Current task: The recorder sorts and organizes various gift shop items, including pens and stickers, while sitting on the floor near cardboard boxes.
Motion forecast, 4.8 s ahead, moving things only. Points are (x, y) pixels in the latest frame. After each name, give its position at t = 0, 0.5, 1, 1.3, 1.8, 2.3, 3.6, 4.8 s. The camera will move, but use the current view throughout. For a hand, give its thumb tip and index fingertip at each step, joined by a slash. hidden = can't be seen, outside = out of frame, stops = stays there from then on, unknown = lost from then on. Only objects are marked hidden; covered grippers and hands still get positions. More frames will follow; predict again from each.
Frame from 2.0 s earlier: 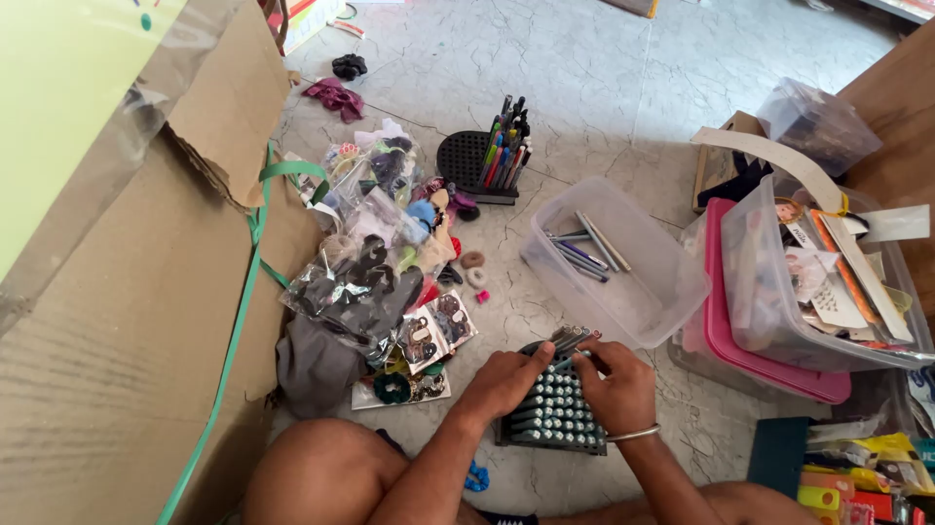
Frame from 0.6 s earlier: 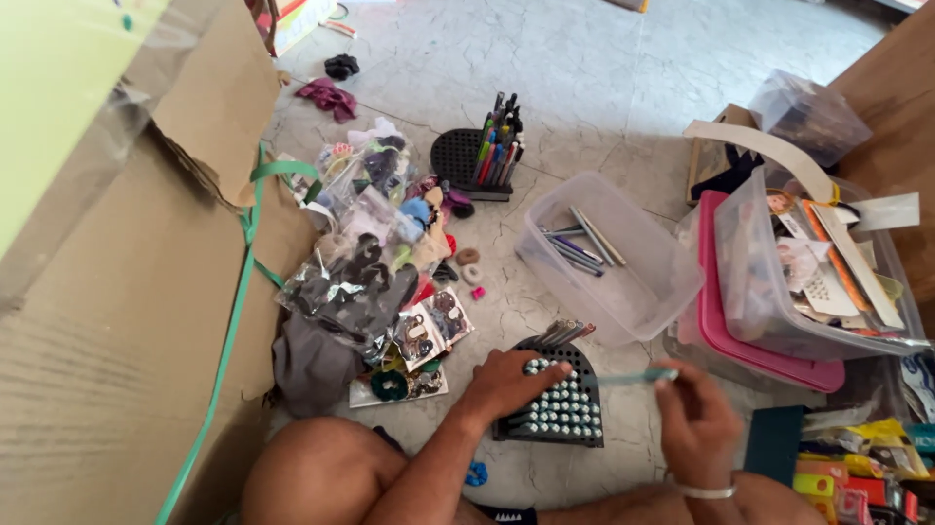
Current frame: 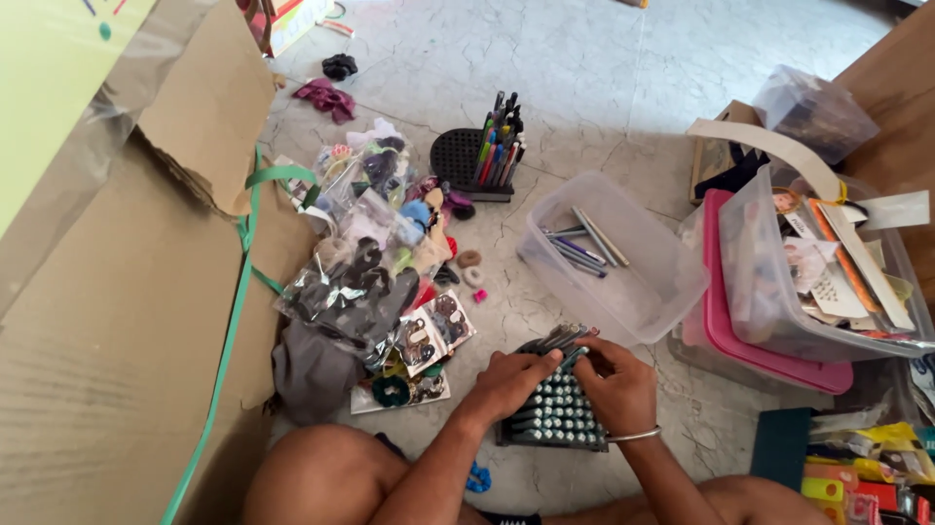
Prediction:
teal pen: hidden hidden hidden hidden hidden (600, 436) (584, 362) (579, 366)
left hand: (557, 356)/(548, 376) (557, 356)/(550, 368) (558, 358)/(549, 377) (557, 356)/(550, 379) (561, 362)/(550, 371) (579, 374)/(575, 368) (559, 358)/(554, 377) (559, 375)/(539, 353)
right hand: (581, 357)/(583, 339) (577, 368)/(577, 347) (579, 366)/(579, 347) (574, 370)/(574, 351) (591, 371)/(575, 364) (591, 445)/(606, 430) (580, 367)/(591, 354) (598, 366)/(600, 357)

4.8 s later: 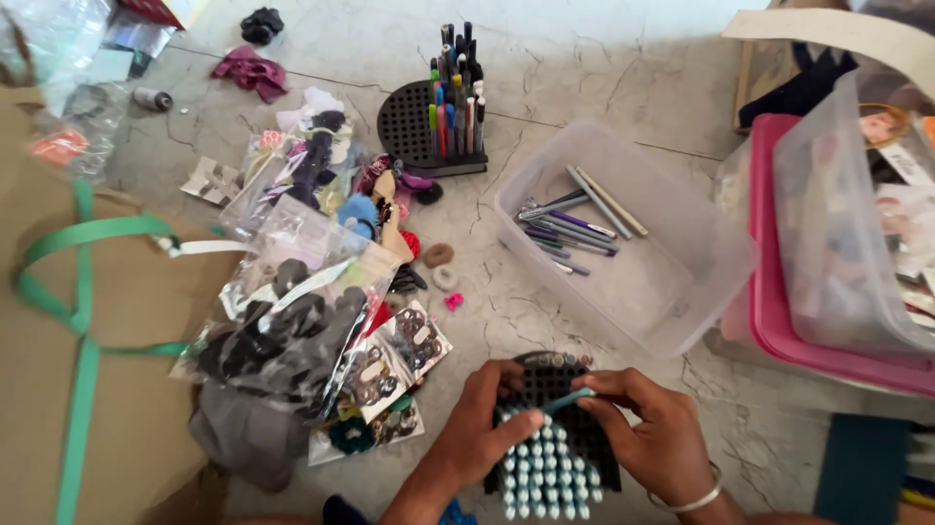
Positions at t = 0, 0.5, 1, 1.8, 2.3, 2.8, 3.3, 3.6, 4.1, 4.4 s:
teal pen: (564, 401) (539, 401) hidden hidden hidden hidden hidden hidden hidden hidden
teal pen: hidden hidden hidden (674, 395) (563, 387) (549, 395) hidden hidden hidden hidden
teal pen: hidden hidden hidden hidden hidden hidden hidden (589, 473) (629, 374) (535, 401)
left hand: (535, 419)/(517, 376) (530, 400)/(516, 370) (535, 413)/(539, 391) (500, 366)/(527, 374) (505, 364)/(521, 368) (512, 365)/(525, 366) (554, 403)/(541, 387) (556, 408)/(546, 404) (521, 363)/(540, 380) (513, 355)/(524, 394)
right hand: (589, 400)/(591, 388) (568, 418)/(563, 402) (623, 467)/(600, 424) (722, 410)/(735, 393) (581, 388)/(585, 376) (559, 409)/(554, 389) (567, 400)/(537, 394) (606, 490)/(596, 459) (662, 396)/(669, 379) (546, 406)/(548, 388)

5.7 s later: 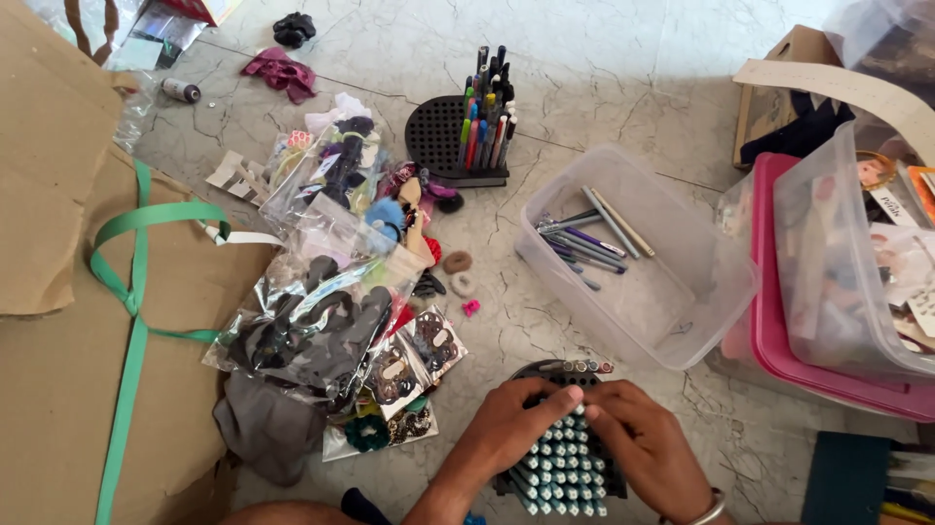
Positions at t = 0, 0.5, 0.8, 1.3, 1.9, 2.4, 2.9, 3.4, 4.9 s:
left hand: (574, 396)/(564, 406) (572, 387)/(560, 395) (572, 388)/(544, 373) (481, 319)/(501, 345) (531, 345)/(529, 363) (533, 357)/(532, 368) (536, 357)/(529, 394) (521, 346)/(527, 391) (507, 324)/(524, 369)
right hand: (592, 411)/(581, 404) (604, 411)/(596, 403) (593, 407)/(590, 386) (583, 398)/(585, 387) (600, 413)/(589, 401) (613, 478)/(616, 445) (601, 450)/(599, 443) (595, 455)/(595, 431) (606, 427)/(608, 410)

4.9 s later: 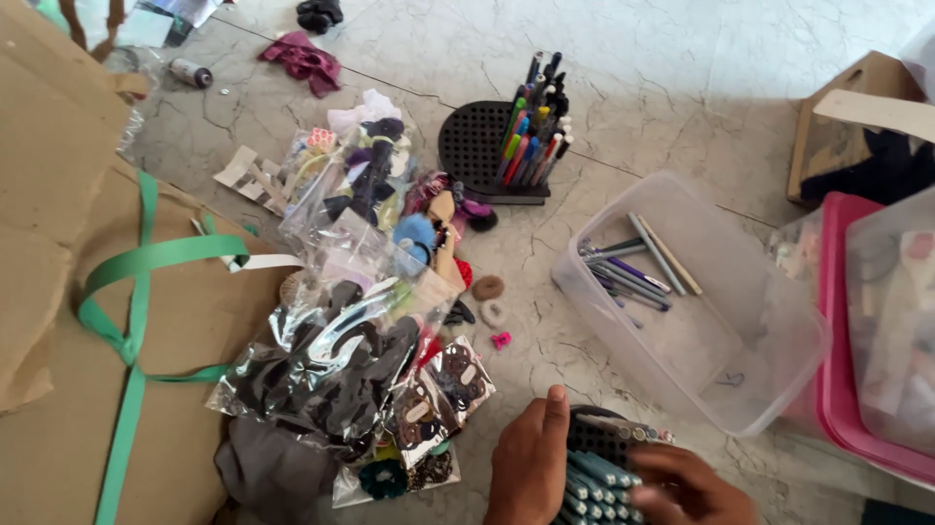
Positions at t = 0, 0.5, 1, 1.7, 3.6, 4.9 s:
teal pen: hidden hidden (708, 499) (598, 469) hidden hidden
teal pen: hidden hidden hidden hidden outside (580, 473)
right hand: (641, 490)/(642, 469) outside outside/(793, 515) (623, 485)/(630, 466) outside (598, 498)/(600, 481)

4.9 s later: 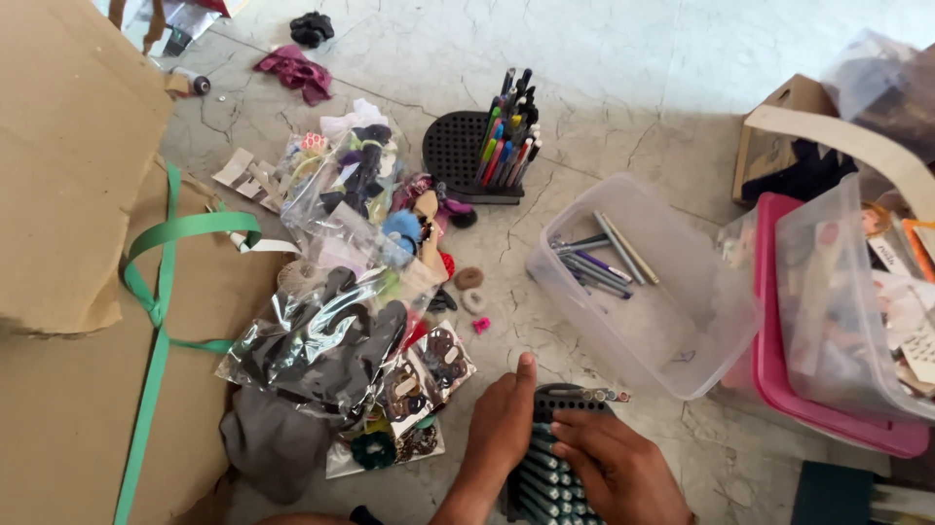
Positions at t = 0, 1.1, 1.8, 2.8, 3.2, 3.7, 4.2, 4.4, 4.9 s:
teal pen: hidden (687, 444) (579, 424) (572, 432) (570, 426) (559, 421) hidden hidden hidden
left hand: (527, 356)/(532, 403) (564, 382)/(553, 411) (534, 351)/(534, 383) (538, 354)/(538, 383) (539, 352)/(540, 383) (536, 351)/(537, 384) (531, 347)/(532, 388) (528, 352)/(532, 384) (602, 454)/(590, 402)
right hand: (563, 451)/(564, 436) (726, 480)/(747, 463) (616, 427)/(618, 416) (606, 455)/(611, 434) (600, 444)/(603, 430) (590, 431)/(587, 423) (575, 441)/(577, 422) (531, 482)/(563, 424) outside/(596, 468)

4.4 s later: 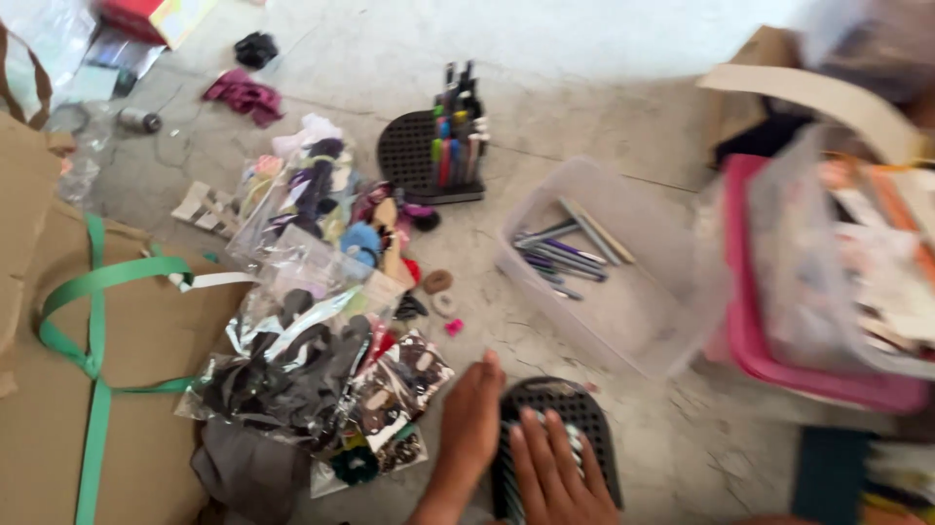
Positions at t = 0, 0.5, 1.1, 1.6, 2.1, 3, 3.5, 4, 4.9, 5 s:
bunch of grey pens: (567, 262) (567, 262) (567, 262) (567, 262) (567, 262) (537, 268) (540, 272) (542, 225) (637, 177) (661, 187)
left hand: (486, 358)/(500, 387) (553, 463)/(542, 406) (593, 508)/(572, 434) (533, 478)/(535, 414) (474, 379)/(467, 367) (489, 388)/(482, 390) (492, 391)/(485, 397) (490, 358)/(487, 372) (494, 348)/(498, 369) (493, 348)/(497, 369)
right hand: (500, 492)/(528, 427) outside/(565, 469) (537, 511)/(569, 430) (628, 462)/(626, 430) (580, 261)/(569, 256) (556, 292)/(559, 288) (560, 298)/(565, 291) (558, 251)/(564, 248) (620, 199)/(631, 214) (635, 211)/(646, 227)

